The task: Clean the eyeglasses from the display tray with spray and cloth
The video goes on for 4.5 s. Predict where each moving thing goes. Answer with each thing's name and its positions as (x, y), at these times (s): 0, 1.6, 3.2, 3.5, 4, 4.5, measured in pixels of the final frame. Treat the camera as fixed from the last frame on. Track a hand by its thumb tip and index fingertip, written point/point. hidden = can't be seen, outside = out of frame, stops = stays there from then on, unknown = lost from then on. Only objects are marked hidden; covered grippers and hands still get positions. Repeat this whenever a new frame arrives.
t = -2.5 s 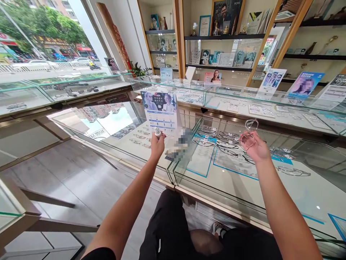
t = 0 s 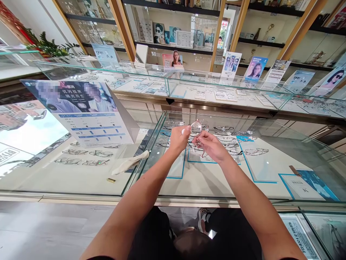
pink thin-rimmed eyeglasses: (197, 135) (210, 130) (212, 128) (209, 128) (200, 136) (199, 137)
white and teal spray bottle: (183, 133) (78, 163) (83, 164) stops
beige cleaning cloth: (128, 163) (128, 163) (184, 131) (192, 131) stops
left hand: (191, 125)/(184, 138) (94, 161)/(86, 159) (180, 118)/(185, 120) (186, 120)/(191, 119) (193, 126)/(198, 129) (198, 130)/(201, 128)
right hand: (199, 138)/(201, 141) (212, 130)/(214, 132) (213, 128)/(214, 131) (212, 129)/(213, 132) (202, 134)/(204, 139) (200, 136)/(202, 140)

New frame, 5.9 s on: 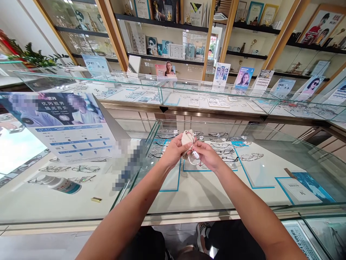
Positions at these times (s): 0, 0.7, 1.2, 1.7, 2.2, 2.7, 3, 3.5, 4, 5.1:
pink thin-rimmed eyeglasses: (191, 148) (192, 148) (193, 147) (190, 150) (192, 147) (189, 152) (192, 148) (190, 152) (188, 153) (196, 139)
beige cleaning cloth: (187, 141) (187, 141) (187, 141) (185, 142) (188, 140) (186, 142) (188, 141) (185, 143) (184, 143) (193, 152)
left hand: (194, 143)/(194, 138) (194, 141)/(192, 143) (194, 140)/(192, 142) (192, 140)/(190, 143) (192, 143)/(191, 141) (188, 136)/(189, 145) (194, 143)/(191, 139) (187, 135)/(189, 144) (187, 135)/(187, 145) (198, 144)/(200, 153)
right hand: (192, 146)/(194, 150) (192, 147)/(191, 149) (192, 146)/(193, 149) (190, 148)/(191, 152) (192, 145)/(195, 151) (188, 149)/(189, 154) (192, 146)/(193, 151) (190, 148)/(193, 154) (188, 151)/(191, 156) (197, 140)/(198, 145)

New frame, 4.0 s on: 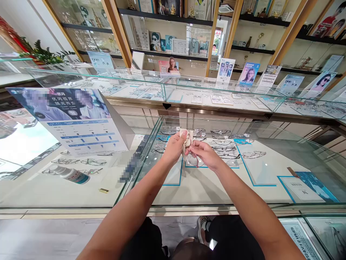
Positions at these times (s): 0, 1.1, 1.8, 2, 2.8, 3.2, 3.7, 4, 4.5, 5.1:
pink thin-rimmed eyeglasses: (190, 149) (198, 136) (200, 135) (199, 135) (198, 135) (199, 135) (200, 134) (199, 135) (204, 132) (218, 124)
beige cleaning cloth: (186, 139) (195, 148) (197, 147) (194, 147) (192, 148) (195, 147) (198, 146) (193, 147) (197, 145) (202, 162)
left hand: (188, 131)/(189, 141) (199, 140)/(202, 149) (205, 148)/(204, 146) (202, 141)/(201, 145) (198, 137)/(199, 145) (205, 148)/(204, 143) (200, 142)/(203, 146) (202, 145)/(199, 145) (198, 138)/(202, 145) (214, 163)/(207, 169)
right hand: (189, 147)/(192, 152) (199, 136)/(199, 141) (201, 135)/(200, 138) (199, 136)/(198, 140) (198, 137)/(198, 141) (201, 135)/(200, 138) (202, 135)/(201, 139) (198, 137)/(197, 141) (205, 133)/(205, 136) (221, 125)/(221, 128)

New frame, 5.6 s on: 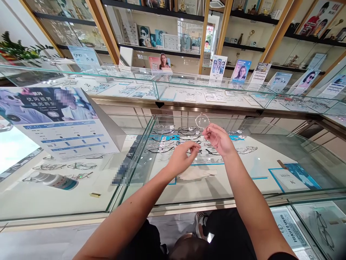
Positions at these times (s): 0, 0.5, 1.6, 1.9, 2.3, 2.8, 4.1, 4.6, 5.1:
pink thin-rimmed eyeglasses: (204, 128) (198, 140) (200, 81) (200, 84) (196, 84) (195, 86) (195, 88) stops
left hand: (198, 150)/(201, 148) (200, 150)/(192, 130) (198, 94)/(165, 65) (189, 95)/(175, 75) (187, 95)/(175, 75) (189, 95)/(170, 81) (188, 95)/(172, 81) (188, 96)/(173, 80) (190, 97)/(176, 79)
right hand: (208, 128)/(209, 132) (203, 143)/(205, 147) (215, 99)/(231, 75) (213, 96)/(224, 80) (208, 97)/(216, 81) (206, 97)/(215, 84) (209, 98)/(217, 84) (210, 100)/(217, 85) (208, 101)/(215, 86)

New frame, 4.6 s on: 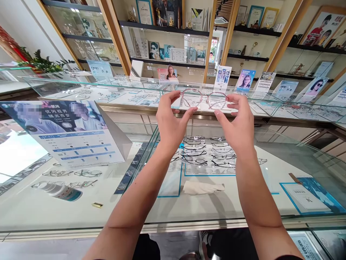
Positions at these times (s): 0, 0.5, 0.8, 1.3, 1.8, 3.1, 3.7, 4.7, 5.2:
pink thin-rimmed eyeglasses: (204, 100) (205, 101) (205, 100) (204, 102) (203, 101) (200, 132) (195, 143) (199, 150) (201, 150)
left hand: (196, 108)/(182, 93) (198, 109)/(184, 92) (197, 109)/(183, 93) (196, 107)/(183, 96) (197, 107)/(182, 92) (194, 141)/(183, 129) (190, 149)/(180, 137) (196, 155)/(193, 143) (198, 157)/(196, 145)
right hand: (218, 113)/(226, 98) (216, 113)/(223, 98) (217, 113)/(225, 98) (218, 112)/(224, 96) (219, 112)/(223, 96) (226, 134)/(219, 129) (215, 145)/(209, 137) (206, 152)/(204, 153) (208, 152)/(206, 155)

